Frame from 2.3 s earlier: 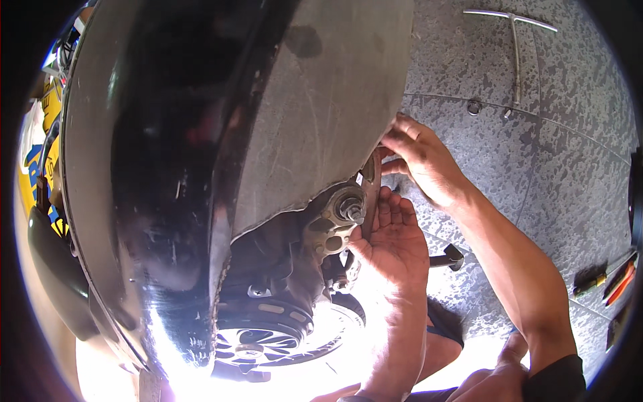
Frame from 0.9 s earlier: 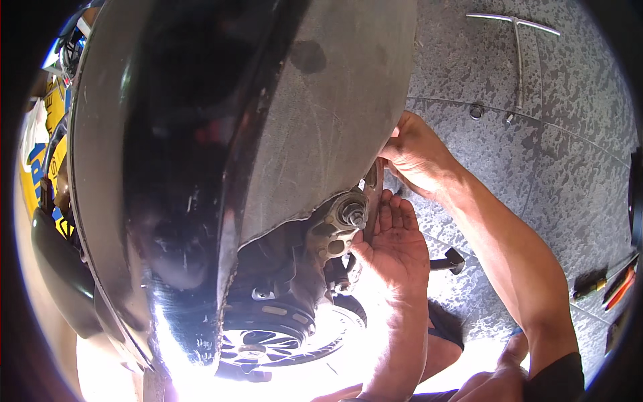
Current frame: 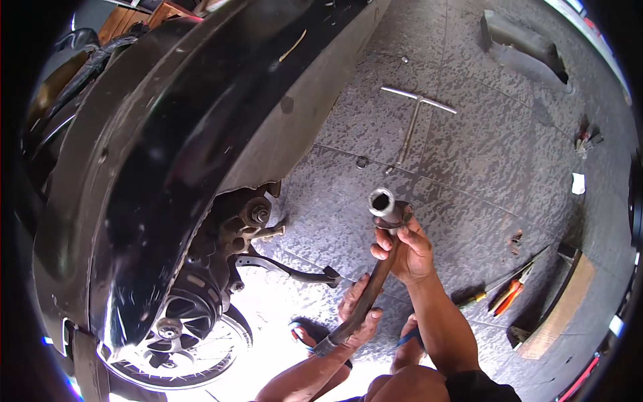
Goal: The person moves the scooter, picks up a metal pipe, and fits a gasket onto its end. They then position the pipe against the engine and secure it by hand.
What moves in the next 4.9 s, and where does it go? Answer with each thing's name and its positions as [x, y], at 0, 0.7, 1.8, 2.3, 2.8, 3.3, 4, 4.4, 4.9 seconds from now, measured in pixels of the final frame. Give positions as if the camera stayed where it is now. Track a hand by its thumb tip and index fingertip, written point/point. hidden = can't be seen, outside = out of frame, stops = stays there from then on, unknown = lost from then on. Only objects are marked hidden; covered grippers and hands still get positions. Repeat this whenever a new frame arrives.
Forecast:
curved rusty metal exhaust pipe: [376, 281] [386, 289] [391, 289] [383, 291] [377, 285] [344, 254] [288, 226] [288, 225] [279, 224]
left hand: [378, 311]/[362, 272] [385, 324]/[371, 289] [357, 308]/[370, 287] [367, 310]/[368, 288] [341, 302]/[360, 285] [304, 282]/[327, 259] [262, 265]/[281, 237] [259, 266]/[281, 239] [257, 262]/[272, 231]
right hand: [405, 226]/[393, 206] [424, 247]/[416, 210] [395, 219]/[397, 207] [385, 220]/[395, 203] [376, 207]/[388, 198] [356, 184]/[344, 202] [277, 151]/[271, 160] [277, 145]/[263, 156] [275, 132]/[256, 151]

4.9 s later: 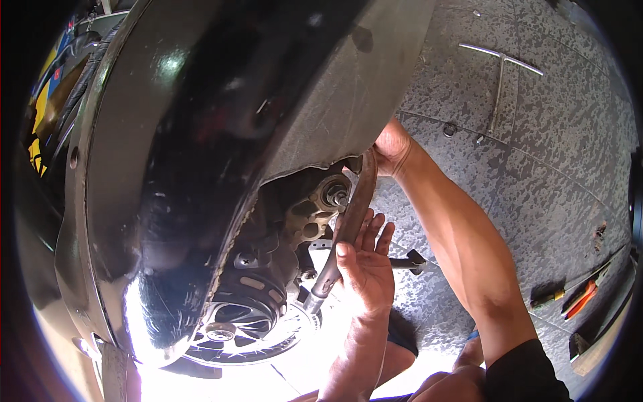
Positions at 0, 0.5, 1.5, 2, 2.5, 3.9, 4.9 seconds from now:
left hand: [333, 247]/[351, 210] [331, 247]/[352, 205] [324, 242]/[344, 203] [322, 238]/[351, 205] [325, 230]/[354, 196] [329, 223]/[354, 190] [348, 158]/[339, 163]
right hand: [349, 97]/[329, 120] [359, 98]/[334, 116] [352, 86]/[316, 106] [362, 94]/[330, 104] [351, 89]/[324, 99] [340, 83]/[303, 107] [345, 86]/[309, 93]

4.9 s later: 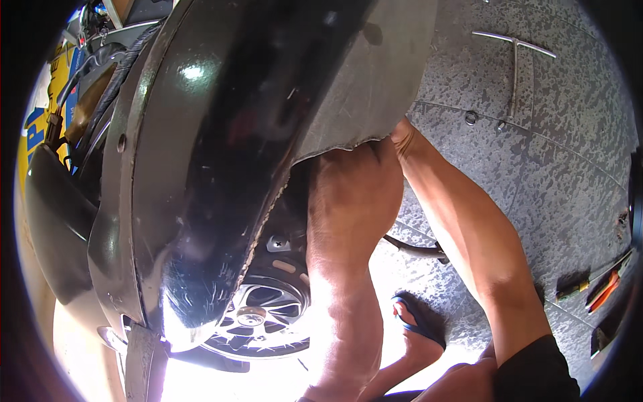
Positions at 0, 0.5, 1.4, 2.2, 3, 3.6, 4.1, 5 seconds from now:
left hand: [375, 147]/[366, 153] [383, 144]/[377, 151] [375, 145]/[370, 154] [380, 143]/[373, 141] [383, 137]/[374, 128] [379, 238]/[398, 216] [345, 214]/[371, 187] [343, 215]/[368, 189]
right hand: [367, 79]/[333, 88] [363, 80]/[334, 89] [353, 85]/[329, 87] [366, 88]/[336, 91] [368, 87]/[339, 86] [367, 87]/[338, 98] [369, 81]/[337, 92] [413, 111]/[402, 110]

